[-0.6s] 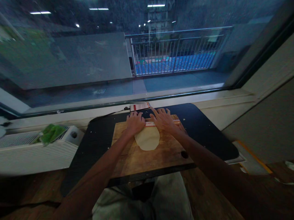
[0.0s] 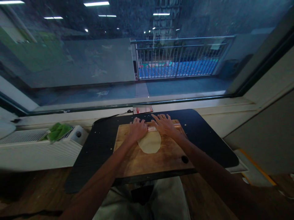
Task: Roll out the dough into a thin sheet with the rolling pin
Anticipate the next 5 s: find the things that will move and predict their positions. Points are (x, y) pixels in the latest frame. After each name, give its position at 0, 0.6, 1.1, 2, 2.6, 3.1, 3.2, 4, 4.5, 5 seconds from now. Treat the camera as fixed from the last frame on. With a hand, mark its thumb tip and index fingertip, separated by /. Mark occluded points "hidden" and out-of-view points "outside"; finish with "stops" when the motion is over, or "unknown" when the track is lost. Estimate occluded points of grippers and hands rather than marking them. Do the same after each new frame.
wooden rolling pin with red and white label: (155, 128) (155, 134) (147, 135) (163, 127) (158, 125) (158, 126) (158, 125) (155, 125) stops
left hand: (145, 124)/(144, 123) (142, 135)/(143, 133) (134, 137)/(137, 137) unknown
right hand: (153, 121)/(152, 115) (162, 125)/(163, 128) (147, 125)/(149, 126) (161, 128)/(159, 126) (149, 132)/(153, 131) (151, 133)/(152, 130) (152, 131)/(152, 129) (151, 131)/(149, 130) (151, 133)/(148, 127) (150, 134)/(151, 131)

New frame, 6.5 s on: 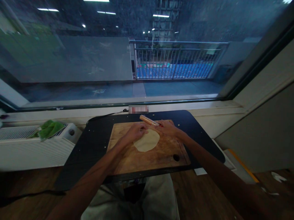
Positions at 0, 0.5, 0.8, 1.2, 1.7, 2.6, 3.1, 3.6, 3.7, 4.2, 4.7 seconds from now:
wooden rolling pin with red and white label: (158, 125) (158, 125) (156, 128) (146, 137) (146, 132) (148, 135) (148, 131) (145, 128) (146, 127) (142, 128) (138, 128)
left hand: (146, 132)/(147, 131) (140, 131)/(141, 132) (132, 129)/(133, 127) (135, 128)/(135, 124) (131, 126)/(130, 120) (135, 120)/(137, 112) (131, 120)/(131, 114) unknown
right hand: (152, 127)/(152, 127) (153, 126)/(151, 122) (152, 129)/(151, 126) (142, 138)/(140, 130) (146, 121)/(147, 115) (156, 131)/(155, 124) (153, 121)/(153, 115) (143, 115)/(141, 110) (142, 115)/(140, 109) (132, 116)/(130, 111) (122, 119)/(118, 113)

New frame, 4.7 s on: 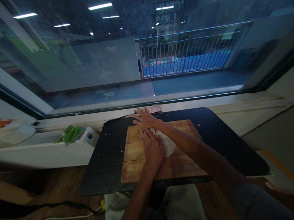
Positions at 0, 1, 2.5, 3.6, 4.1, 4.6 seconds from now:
wooden rolling pin with red and white label: (152, 130) (163, 137) (163, 136) (162, 137) (163, 133) (162, 136)
left hand: (157, 136)/(147, 128) (148, 132)/(148, 128) (148, 128)/(147, 119) (146, 132)/(141, 122) (152, 119)/(150, 109) (148, 124)/(148, 112)
right hand: (135, 121)/(130, 115) (173, 139)/(168, 135) (172, 129)/(170, 119) (171, 131)/(167, 121) (170, 128)/(167, 118) unknown

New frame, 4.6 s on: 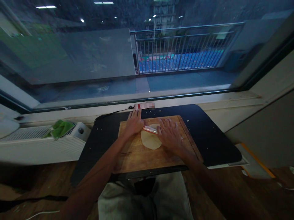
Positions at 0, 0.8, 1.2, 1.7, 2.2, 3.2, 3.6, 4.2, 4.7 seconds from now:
wooden rolling pin with red and white label: (153, 131) (149, 125) (149, 123) (150, 129) (150, 124) (150, 129) (147, 125) (151, 129) (149, 125)
left hand: (141, 119)/(141, 108) (134, 123)/(130, 114) (134, 120)/(132, 112) (139, 128)/(137, 121) (137, 121)/(133, 115) (144, 131)/(137, 125) (138, 124)/(132, 119) (147, 133)/(141, 124) (141, 123)/(136, 118)

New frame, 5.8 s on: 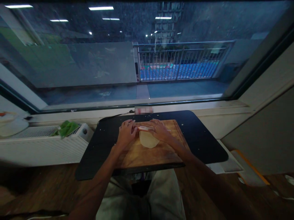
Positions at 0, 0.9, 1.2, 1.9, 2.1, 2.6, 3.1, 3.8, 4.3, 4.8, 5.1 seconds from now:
wooden rolling pin with red and white label: (148, 129) (160, 124) (159, 124) (152, 141) (152, 141) (151, 144) (151, 140) (151, 137) (151, 137) (151, 134) (150, 135)
flat round sheet of dough: (149, 137) (150, 139) (150, 145) stops
left hand: (135, 127)/(135, 122) (144, 134)/(142, 135) (143, 145)/(139, 151) (141, 132)/(141, 128) (140, 133)/(140, 129) (138, 136)/(140, 131) (137, 133)/(138, 126) (138, 128)/(136, 121) (138, 131)/(135, 123) (137, 124)/(134, 118) (138, 125)/(135, 120)
right hand: (149, 129)/(146, 123) (165, 128)/(162, 123) (164, 129)/(161, 122) (160, 141)/(158, 133) (165, 137)/(164, 134) (162, 139)/(162, 131) (162, 132)/(162, 126) (159, 124)/(160, 122) (160, 130)/(161, 125) (158, 123)/(160, 118) (159, 125)/(160, 121)

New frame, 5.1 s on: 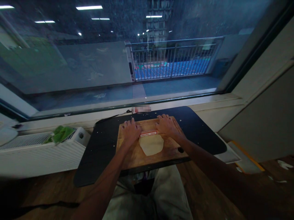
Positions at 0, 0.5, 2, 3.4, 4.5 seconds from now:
left hand: (136, 124)/(133, 119) (137, 132)/(137, 128) (145, 135)/(144, 130) (142, 131)/(142, 129) (141, 131)/(141, 129)
right hand: (157, 123)/(158, 119) (158, 128)/(158, 125) (161, 128)/(160, 127) (156, 127)/(158, 128) (156, 126)/(156, 127)

